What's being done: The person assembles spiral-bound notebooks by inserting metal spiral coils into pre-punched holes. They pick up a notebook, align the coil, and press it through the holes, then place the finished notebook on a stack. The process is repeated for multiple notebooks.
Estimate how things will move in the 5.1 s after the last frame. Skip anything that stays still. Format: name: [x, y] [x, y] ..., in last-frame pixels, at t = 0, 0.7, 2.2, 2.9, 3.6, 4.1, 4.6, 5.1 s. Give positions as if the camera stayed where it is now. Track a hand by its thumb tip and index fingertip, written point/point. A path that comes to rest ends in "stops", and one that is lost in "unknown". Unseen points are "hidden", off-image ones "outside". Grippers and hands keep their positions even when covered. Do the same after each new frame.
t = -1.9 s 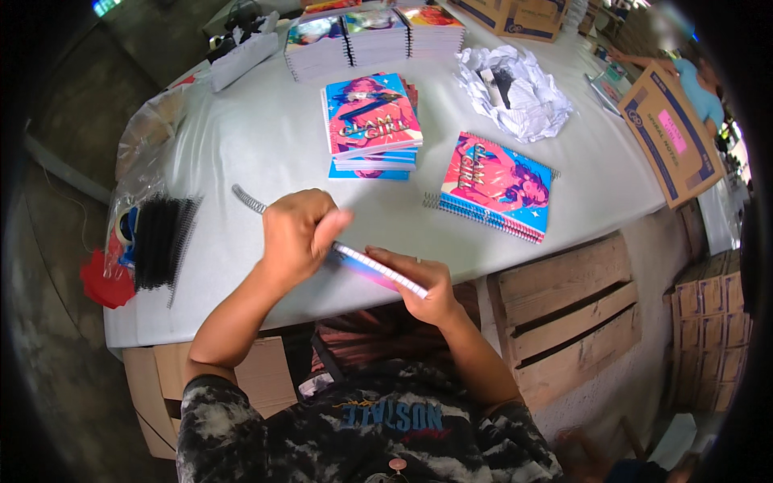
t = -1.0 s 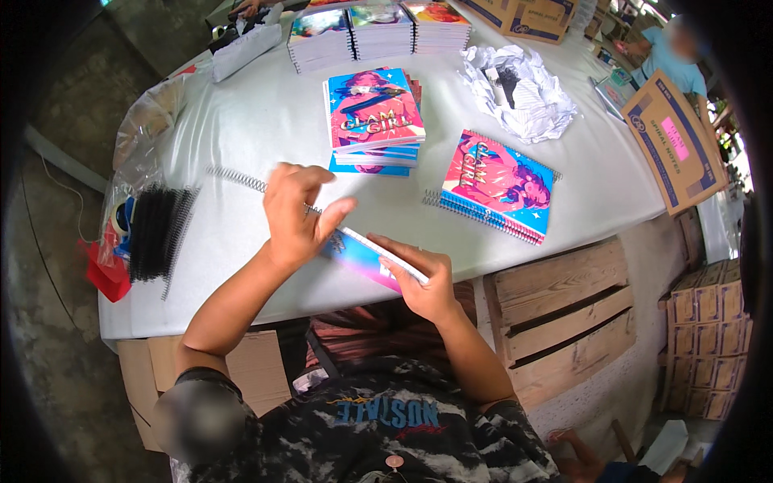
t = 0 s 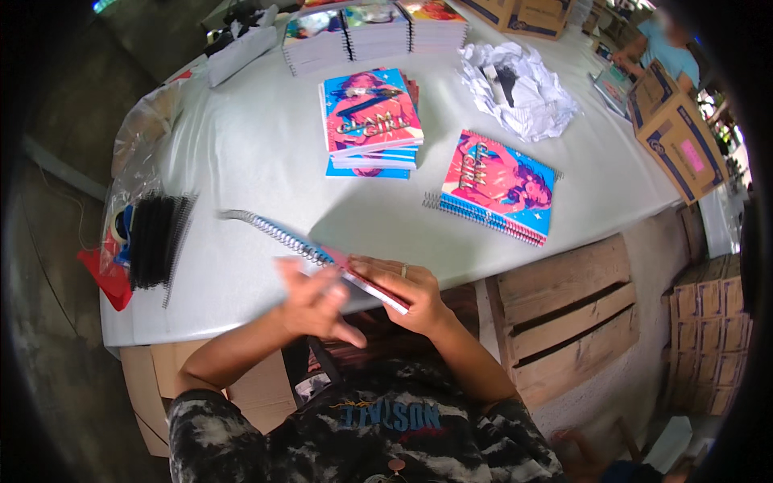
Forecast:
pink and blue Glam Girl notebook: [336, 263] [342, 267] [335, 258] [387, 264] [379, 291] [406, 260] [501, 179] [504, 182]
black spiral coil: [278, 233] [294, 235] [313, 232] [384, 229] [413, 260] [459, 236] [491, 220] [491, 221]
left hand: [352, 337]/[317, 268] [379, 347]/[355, 272] [390, 351]/[371, 294] [409, 337]/[376, 252] [356, 252]/[356, 245] [373, 235]/[364, 193] [463, 183]/[439, 144] [464, 229]/[453, 159]
right hand: [370, 286]/[352, 264] [372, 285]/[357, 264] [368, 288]/[357, 252] [366, 322]/[386, 260] [369, 262]/[380, 250] [448, 238]/[470, 223] [537, 228]/[552, 226] [541, 222]/[554, 213]

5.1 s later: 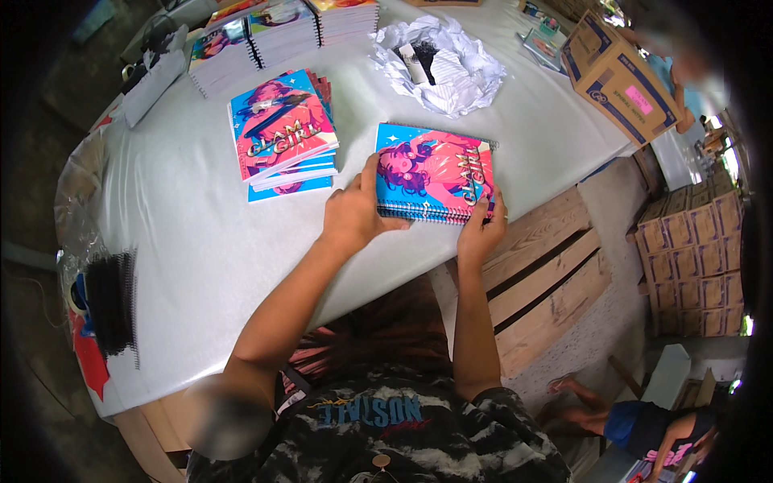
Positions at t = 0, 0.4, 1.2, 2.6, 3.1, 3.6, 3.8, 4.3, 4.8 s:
black spiral coil: [429, 211] [426, 204] [411, 209] stops
pink and blue Glam Girl notebook: [280, 123] [280, 123] [280, 180] [307, 250] [321, 240] [318, 257] [312, 257] [305, 274] [299, 282]
black spiral coil: hidden hidden hidden [151, 302] [204, 256] [173, 264] [182, 263] [181, 268] [180, 276]
left hand: [401, 225]/[375, 155] [399, 215]/[371, 146] [271, 236]/[286, 214] [143, 339]/[142, 337] [217, 238]/[224, 246] [221, 260]/[213, 233] [220, 260]/[216, 238] [212, 265]/[206, 247] [211, 274]/[202, 256]
right hand: [484, 200]/[496, 187] [481, 194]/[495, 183] [405, 243]/[444, 214] [349, 253]/[341, 233] [361, 248]/[356, 223] [355, 255]/[347, 235] [356, 262]/[343, 245] [351, 279]/[332, 262] [349, 282]/[326, 270]

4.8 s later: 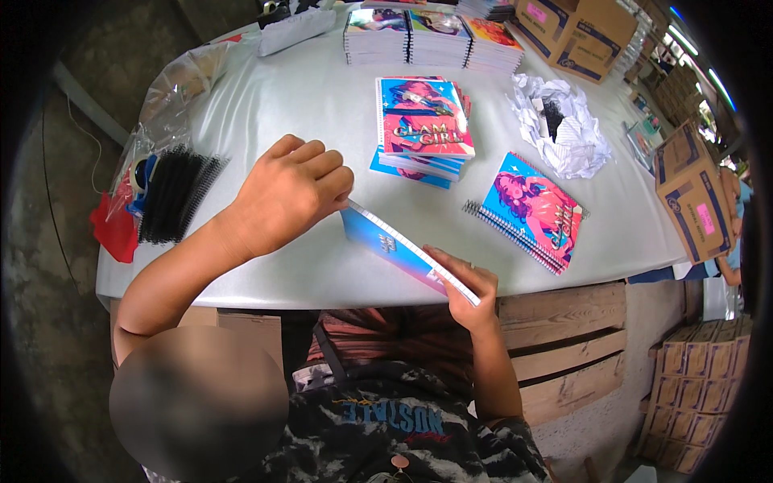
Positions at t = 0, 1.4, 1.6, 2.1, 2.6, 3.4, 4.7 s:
pink and blue Glam Girl notebook: [405, 252] [375, 270] [379, 261] [387, 258] [391, 259] [374, 274] [374, 274]
black spiral coil: [302, 193] [263, 191] [279, 206] [278, 214] [286, 201] [287, 212] [312, 225]
left hand: [333, 206]/[337, 185] [336, 269]/[256, 198] [351, 287]/[311, 220] [322, 221]/[326, 203] [330, 224]/[335, 208] [348, 305]/[311, 220] [379, 340]/[369, 283]
right hand: [444, 272]/[434, 252] [407, 293]/[407, 270] [419, 277]/[413, 258] [430, 272]/[421, 254] [432, 271]/[423, 253] [401, 296]/[400, 277] [396, 296]/[395, 275]

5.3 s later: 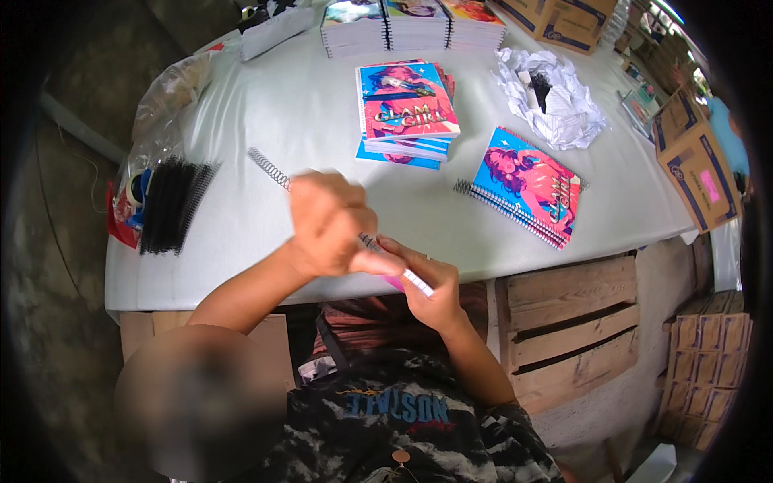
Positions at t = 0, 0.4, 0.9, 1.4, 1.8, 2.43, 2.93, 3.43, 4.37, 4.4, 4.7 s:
pink and blue Glam Girl notebook: [368, 248] [354, 256] [347, 238] [349, 245] [356, 236] [457, 262] [434, 283] [548, 169] [515, 172] stops
black spiral coil: [314, 200] [322, 226] [319, 201] [328, 218] [348, 219] [461, 239] [481, 263] [569, 116] [528, 141] stops
left hand: [396, 254]/[363, 201] [388, 328]/[383, 266] [390, 333]/[368, 250] [396, 319]/[387, 238] [402, 348]/[403, 280] [388, 267]/[400, 245] [427, 251]/[434, 239] [503, 127]/[486, 116] [475, 152]/[469, 154] [479, 152]/[473, 150] [396, 134]/[396, 112]
right hand: [392, 273]/[385, 242] [383, 279]/[372, 249] [383, 273]/[376, 239] [373, 279]/[367, 243] [387, 272]/[379, 235] [394, 288]/[398, 219] [439, 255]/[455, 249] [636, 245]/[633, 222] [560, 196]/[562, 198] [561, 196]/[564, 198] [560, 199]/[578, 200]

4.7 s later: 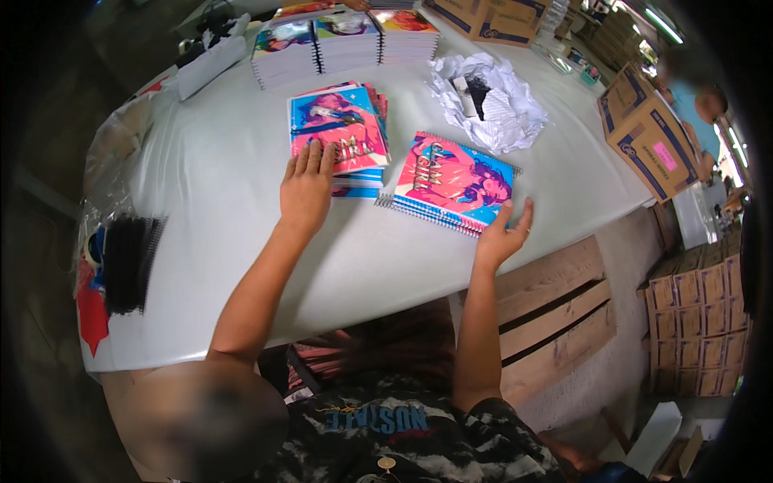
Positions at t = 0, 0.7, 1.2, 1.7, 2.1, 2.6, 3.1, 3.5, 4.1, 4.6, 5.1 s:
pink and blue Glam Girl notebook: [337, 129] [335, 178] [373, 175] [338, 268] [331, 260] [340, 260] [349, 250] [364, 240] [361, 246] [354, 258] [346, 268]
black spiral coil: hidden hidden hidden hidden hidden hidden [161, 244] [251, 235] [236, 222] stops
left hand: [335, 163]/[333, 140] [327, 211]/[345, 197] [272, 269]/[235, 228] [280, 287]/[281, 270] [154, 276]/[137, 273] [129, 267]/[125, 271] [157, 248]/[167, 234] [263, 227]/[273, 235] [267, 217]/[266, 208] [277, 236]/[276, 216] [273, 251]/[268, 218]
right hand: [509, 203]/[528, 201] [373, 214]/[364, 189] [427, 190]/[428, 176] [374, 275]/[368, 260] [376, 265]/[368, 244] [386, 268]/[375, 251] [396, 257]/[391, 235] [404, 250]/[402, 227] [404, 256]/[397, 237] [397, 266]/[387, 249] [392, 277]/[379, 261]

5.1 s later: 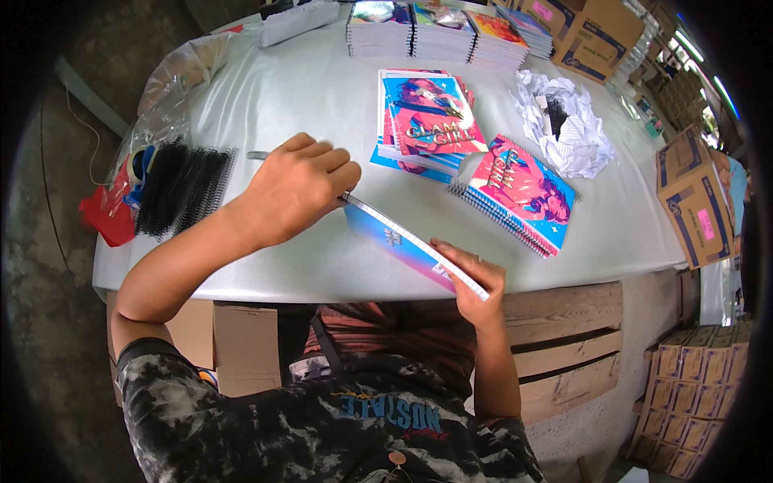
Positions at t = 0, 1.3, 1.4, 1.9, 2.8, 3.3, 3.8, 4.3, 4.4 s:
pink and blue Glam Girl notebook: [411, 244] [364, 276] [375, 273] [369, 272] [363, 251] [378, 236] [416, 281] [438, 227] [511, 149]
black spiral coil: [302, 173] [286, 227] [302, 210] [313, 228] [337, 226] [370, 223] [462, 249] [516, 237] [528, 235]
left hand: [339, 210]/[344, 176] [366, 315]/[332, 239] [371, 327]/[356, 248] [387, 321]/[370, 264] [392, 334]/[399, 263] [412, 343]/[412, 281] [389, 217]/[398, 212] [391, 182]/[369, 133] [408, 156]/[386, 115]
right hand: [449, 266]/[442, 246] [401, 295]/[396, 279] [403, 297]/[401, 280] [400, 295]/[394, 276] [394, 279]/[391, 257] [398, 274]/[401, 240] [424, 236]/[426, 233] [492, 216]/[522, 193] [569, 209]/[599, 192]

